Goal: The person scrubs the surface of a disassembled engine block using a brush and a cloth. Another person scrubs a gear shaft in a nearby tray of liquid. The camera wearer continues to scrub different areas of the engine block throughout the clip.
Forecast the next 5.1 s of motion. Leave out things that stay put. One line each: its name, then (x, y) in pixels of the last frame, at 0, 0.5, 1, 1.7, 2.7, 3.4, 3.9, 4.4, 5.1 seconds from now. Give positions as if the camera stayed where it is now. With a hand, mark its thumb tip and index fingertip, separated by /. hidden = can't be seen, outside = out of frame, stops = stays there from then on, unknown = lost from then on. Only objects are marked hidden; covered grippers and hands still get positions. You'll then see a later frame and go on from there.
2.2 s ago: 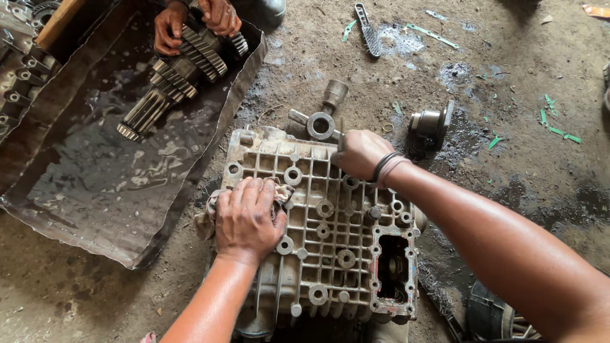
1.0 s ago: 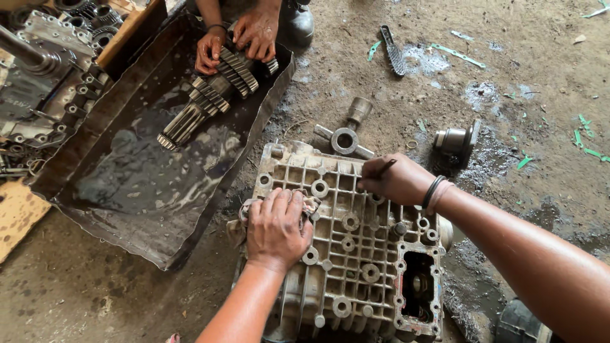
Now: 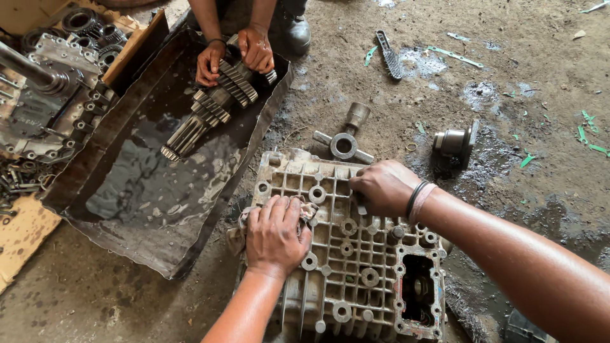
thin dark metal scraper tool: (360, 203) (356, 194) (357, 186) (347, 174) (370, 170) (359, 184) (364, 183) (368, 174) (348, 189)
right hand: (359, 196)/(363, 193) (359, 190)/(362, 191) (349, 191)/(359, 193) (346, 187)/(356, 186) (357, 186)/(360, 188) (362, 180)/(369, 195) (355, 189)/(360, 192) stops

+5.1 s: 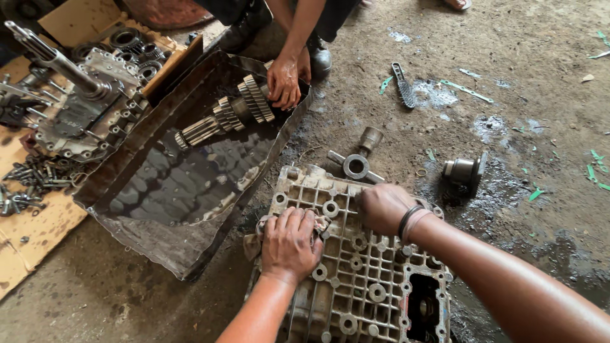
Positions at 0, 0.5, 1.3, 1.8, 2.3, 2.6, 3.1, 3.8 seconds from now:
thin dark metal scraper tool: (362, 205) (374, 192) (373, 207) (366, 203) (373, 192) (377, 190) (369, 200) (381, 190)
right hand: (367, 205)/(377, 215) (371, 200)/(379, 210) (382, 199)/(374, 206) (375, 202)/(371, 203) (367, 198)/(367, 197) (370, 195)/(377, 201) (367, 207)/(372, 211) (369, 195)/(378, 201)

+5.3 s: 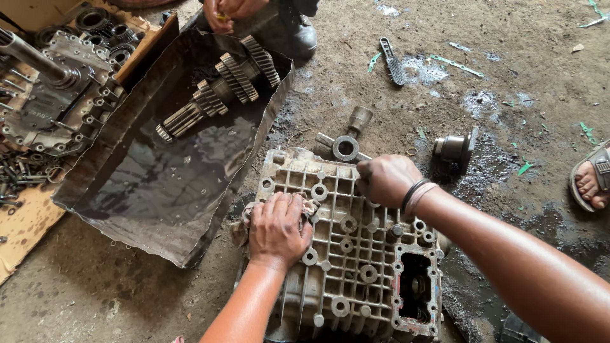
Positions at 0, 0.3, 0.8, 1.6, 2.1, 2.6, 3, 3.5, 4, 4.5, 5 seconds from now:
thin dark metal scraper tool: (365, 172) (361, 170) (362, 170) (372, 169) (365, 162) (369, 165) (372, 167) (370, 167) (371, 176) (372, 176) (379, 195)
right hand: (361, 180)/(372, 186) (356, 184)/(361, 188) (357, 184)/(366, 186) (358, 180)/(372, 184) (354, 180)/(356, 177) (355, 183)/(366, 185) (356, 186)/(371, 189) (359, 175)/(376, 178) (357, 176)/(370, 185) (354, 186)/(367, 188) (373, 192)/(386, 198)

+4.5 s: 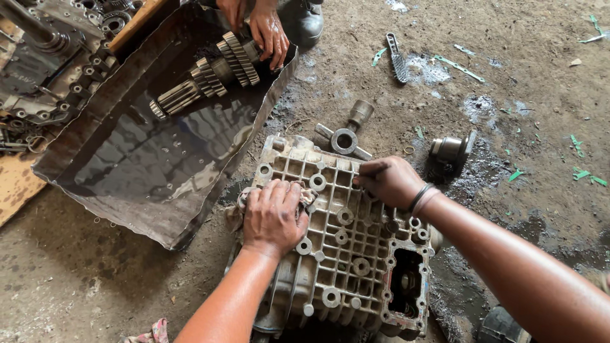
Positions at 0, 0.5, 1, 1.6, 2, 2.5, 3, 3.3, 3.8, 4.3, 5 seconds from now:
thin dark metal scraper tool: (372, 171) (377, 191) (371, 188) (387, 191) (384, 201) (373, 184) (370, 160) (383, 155) (375, 164) (369, 156) (380, 163)
right hand: (353, 179)/(366, 183) (371, 188)/(383, 194) (365, 185)/(364, 179) (370, 185)/(373, 185) (371, 186)/(377, 189) (364, 180)/(375, 184) (358, 181)/(362, 181) (367, 175)/(370, 177) (363, 169)/(367, 178) (359, 164)/(366, 174) (364, 173)/(363, 172)

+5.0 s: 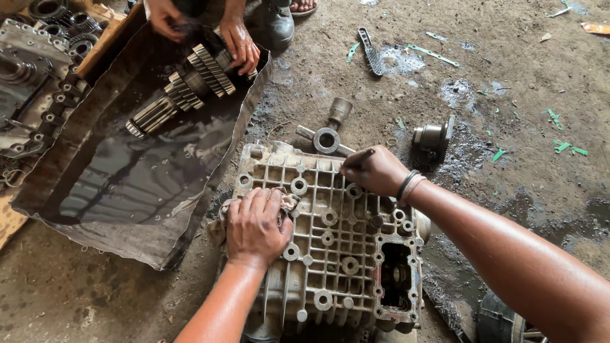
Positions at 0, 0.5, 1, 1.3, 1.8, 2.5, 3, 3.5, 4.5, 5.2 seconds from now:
thin dark metal scraper tool: (358, 159) (360, 159) (370, 154) (368, 159) (372, 169) (357, 175) (358, 179) (353, 193) (360, 194) (356, 182)
right hand: (343, 171)/(343, 170) (348, 166)/(344, 167) (359, 160)/(353, 160) (356, 155)/(353, 156) (360, 170)/(355, 170) (349, 181)/(344, 176) (346, 183)/(342, 181) (351, 179)/(358, 187) (349, 180)/(354, 180) (348, 176)/(353, 182)

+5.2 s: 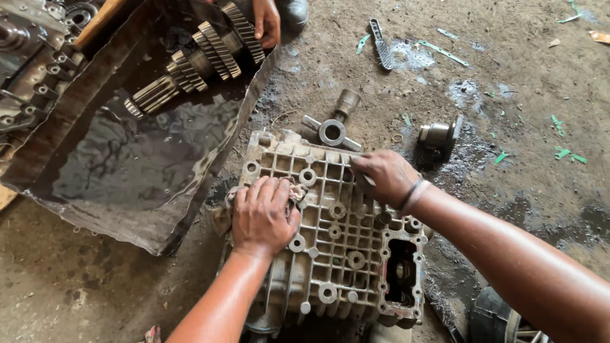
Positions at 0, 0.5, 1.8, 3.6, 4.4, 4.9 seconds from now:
thin dark metal scraper tool: (365, 177) (362, 169) (347, 187) hidden (351, 151) (343, 161)
left hand: (291, 207)/(282, 182) (290, 207)/(281, 182) (293, 213)/(286, 180) (304, 158)/(282, 122) (300, 214)/(285, 177) (293, 213)/(281, 176)
right hand: (357, 171)/(362, 176) (353, 170)/(355, 172) (354, 185)/(351, 182) (324, 151)/(330, 150) (342, 167)/(345, 163) (336, 168)/(338, 167)

